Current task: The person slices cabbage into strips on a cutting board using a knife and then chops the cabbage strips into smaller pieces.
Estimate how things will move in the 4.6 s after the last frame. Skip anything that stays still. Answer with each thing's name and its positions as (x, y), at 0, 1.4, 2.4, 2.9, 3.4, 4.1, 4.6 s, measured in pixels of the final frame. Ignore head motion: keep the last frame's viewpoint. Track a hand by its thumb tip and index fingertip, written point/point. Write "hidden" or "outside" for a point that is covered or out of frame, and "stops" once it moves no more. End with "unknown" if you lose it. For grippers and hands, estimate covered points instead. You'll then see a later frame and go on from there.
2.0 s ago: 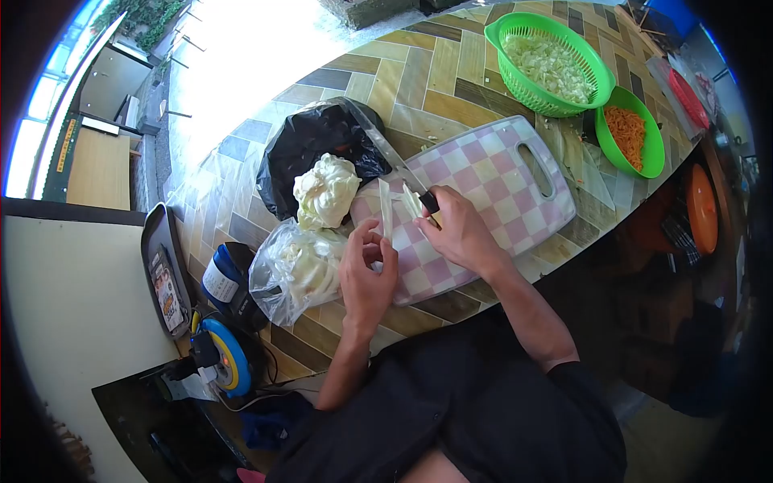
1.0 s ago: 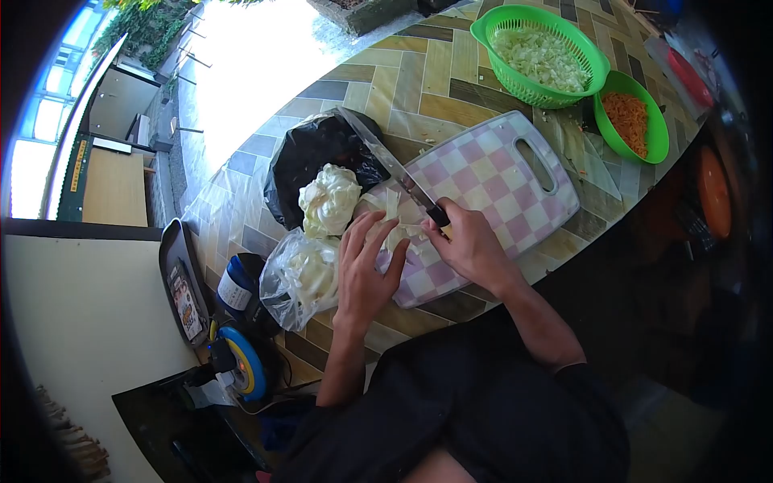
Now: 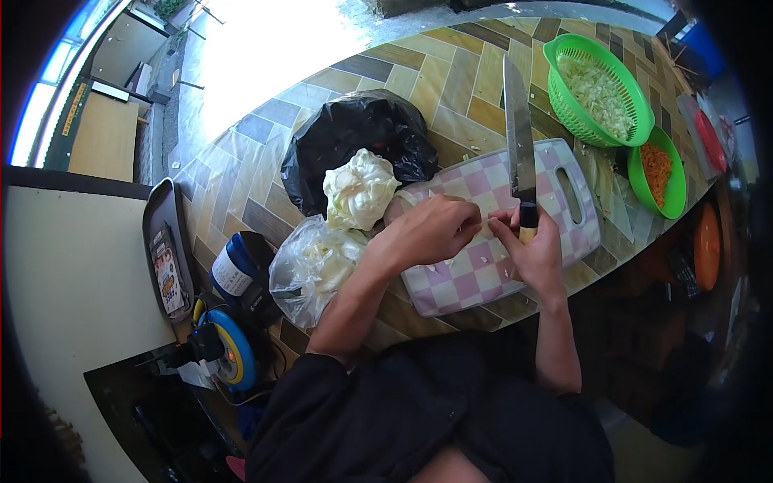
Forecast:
kitchen knife: (523, 157) (532, 181) (521, 250) (515, 256) (526, 254) (522, 270) (517, 278)
bunch of cabbage strips: (483, 226) (490, 228) (478, 218) (480, 209) (483, 216) (487, 226) (486, 227)
left hand: (475, 229)/(472, 223) (488, 227)/(479, 219) (467, 228)/(468, 213) (484, 262)/(482, 221) (479, 225)/(483, 212) (478, 264)/(483, 230) (479, 267)/(482, 231)
right hand: (492, 222)/(512, 224) (495, 232)/(511, 237) (532, 292)/(538, 273) (534, 313)/(535, 277) (540, 307)/(545, 270) (539, 324)/(538, 290) (537, 339)/(536, 304)

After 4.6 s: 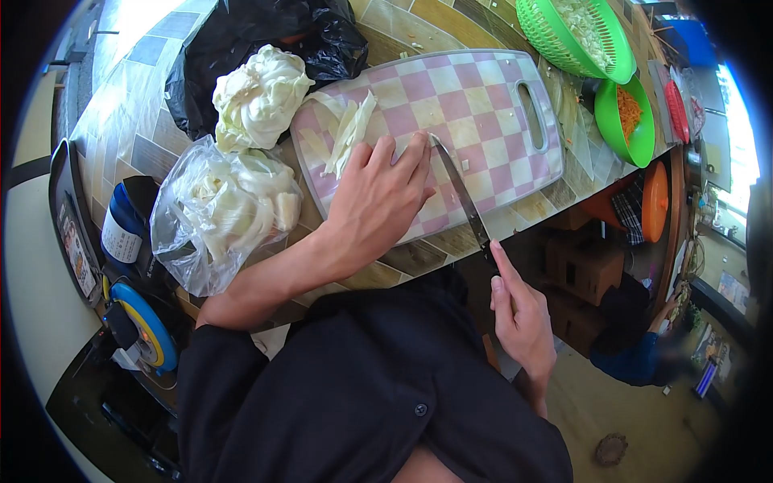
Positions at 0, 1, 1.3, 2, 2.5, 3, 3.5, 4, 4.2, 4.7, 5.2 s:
kitchen knife: (469, 208) (466, 209) (468, 210) (453, 198) (460, 213) (451, 200) (454, 212) (453, 205) (448, 206) (442, 198) (448, 202)
left hand: (419, 192)/(425, 145) (425, 193)/(429, 145) (427, 196)/(429, 151) (425, 195)/(424, 153) (426, 195)/(425, 152) (422, 195)/(420, 154) (418, 195)/(416, 154) (417, 199)/(415, 157) (419, 203)/(418, 161) (421, 204)/(403, 185) (417, 213)/(398, 196)
right hand: (496, 283)/(494, 241) (486, 289)/(488, 243) (487, 290)/(492, 243) (471, 270)/(471, 223) (483, 299)/(488, 253) (473, 279)/(472, 233) (478, 293)/(478, 248) (473, 289)/(479, 242) (469, 289)/(471, 242) (463, 276)/(463, 230) (468, 286)/(471, 241)

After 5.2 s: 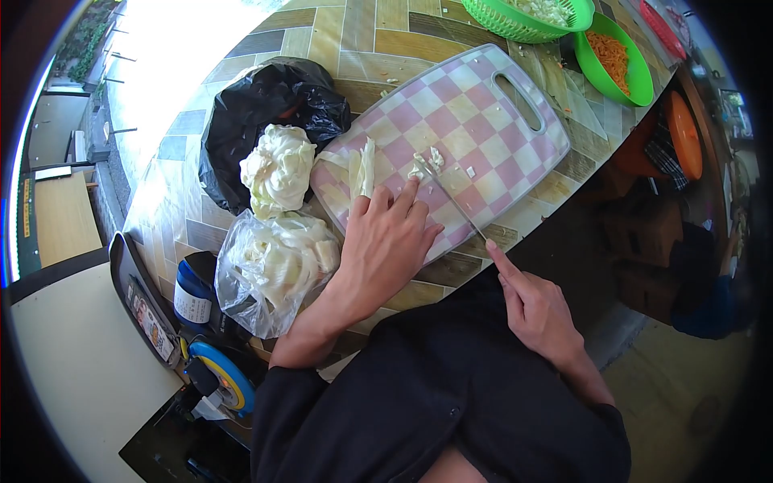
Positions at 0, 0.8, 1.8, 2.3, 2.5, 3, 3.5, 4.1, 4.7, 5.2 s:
kitchen knife: (461, 211) (464, 224) (451, 225) (459, 217) (463, 221) (455, 229) (470, 199) (471, 194) (452, 230) (488, 188)
bunch of cabbage strips: (419, 170) (419, 173) (417, 173) (421, 165) (421, 166) (422, 165) (427, 160) (428, 160) (428, 160) (456, 148)
left hand: (434, 229)/(414, 219) (431, 234)/(411, 226) (429, 238)/(410, 223) (407, 202)/(402, 188) (407, 194)/(404, 180) (401, 198)/(396, 184) (404, 176)/(406, 163) (371, 179)/(359, 171) (372, 185)/(359, 172) (376, 185)/(366, 173)
right hand: (504, 284)/(490, 240) (509, 293)/(492, 251) (497, 285)/(478, 243) (504, 286)/(488, 243) (506, 289)/(490, 246) (501, 290)/(482, 250) (511, 274)/(501, 228) (511, 266)/(502, 220) (509, 288)/(486, 249) (525, 256)/(513, 211)

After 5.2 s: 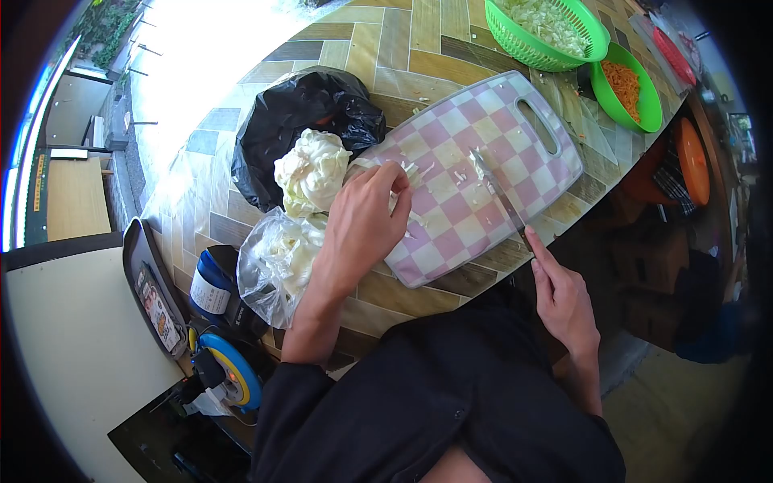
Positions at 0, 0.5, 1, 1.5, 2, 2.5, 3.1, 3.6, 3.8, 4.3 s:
kitchen knife: (507, 204) (494, 219) (498, 223) (496, 223) (491, 235) (505, 215) (511, 218) (505, 223) (503, 222) (494, 212)
bunch of cabbage strips: (408, 179) (430, 180) (440, 181) (456, 198) (445, 195) (458, 180) (462, 185) stops
left hand: (407, 193)/(399, 181) (424, 200)/(417, 181) (427, 200)/(422, 180) (448, 215)/(447, 199) (446, 219)/(447, 197) (458, 206)/(457, 183) (450, 207)/(457, 187) (458, 210)/(459, 192) stops
right hand: (538, 268)/(529, 225) (534, 280)/(522, 240) (536, 282)/(524, 242) (532, 286)/(524, 246) (527, 294)/(516, 257) (543, 277)/(532, 238) (551, 273)/(537, 234) (544, 278)/(529, 242) (543, 277)/(529, 241) (540, 270)/(523, 233)

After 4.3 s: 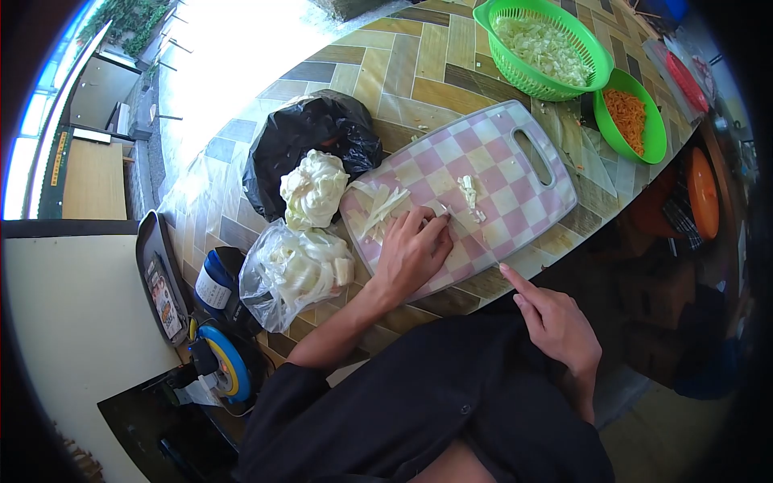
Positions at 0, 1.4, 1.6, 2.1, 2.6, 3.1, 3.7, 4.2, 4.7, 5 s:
kitchen knife: (477, 240) (463, 222) (466, 225) (472, 230) (470, 229) (470, 229) (471, 229) (477, 233) (481, 242) (480, 246)
right hand: (519, 300)/(504, 262) (510, 278)/(491, 239) (513, 281)/(493, 243) (517, 286)/(499, 248) (516, 287)/(500, 248) (516, 288)/(499, 249) (516, 288)/(499, 251) (520, 292)/(504, 253) (526, 301)/(510, 262) (527, 303)/(509, 266)

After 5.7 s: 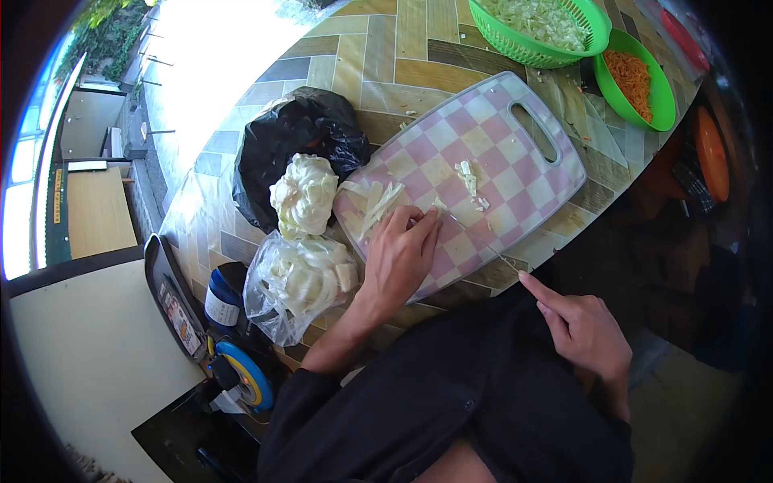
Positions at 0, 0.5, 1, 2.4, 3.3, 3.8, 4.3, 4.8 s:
kitchen knife: (493, 250) (492, 238) (481, 237) (484, 237) (489, 245) (498, 253) (498, 240) (478, 235)
right hand: (543, 308)/(522, 269) (540, 300)/(522, 260) (528, 298)/(510, 258) (535, 296)/(516, 257) (536, 303)/(518, 266) (545, 310)/(527, 272) (540, 302)/(525, 260) (524, 296)/(507, 256)

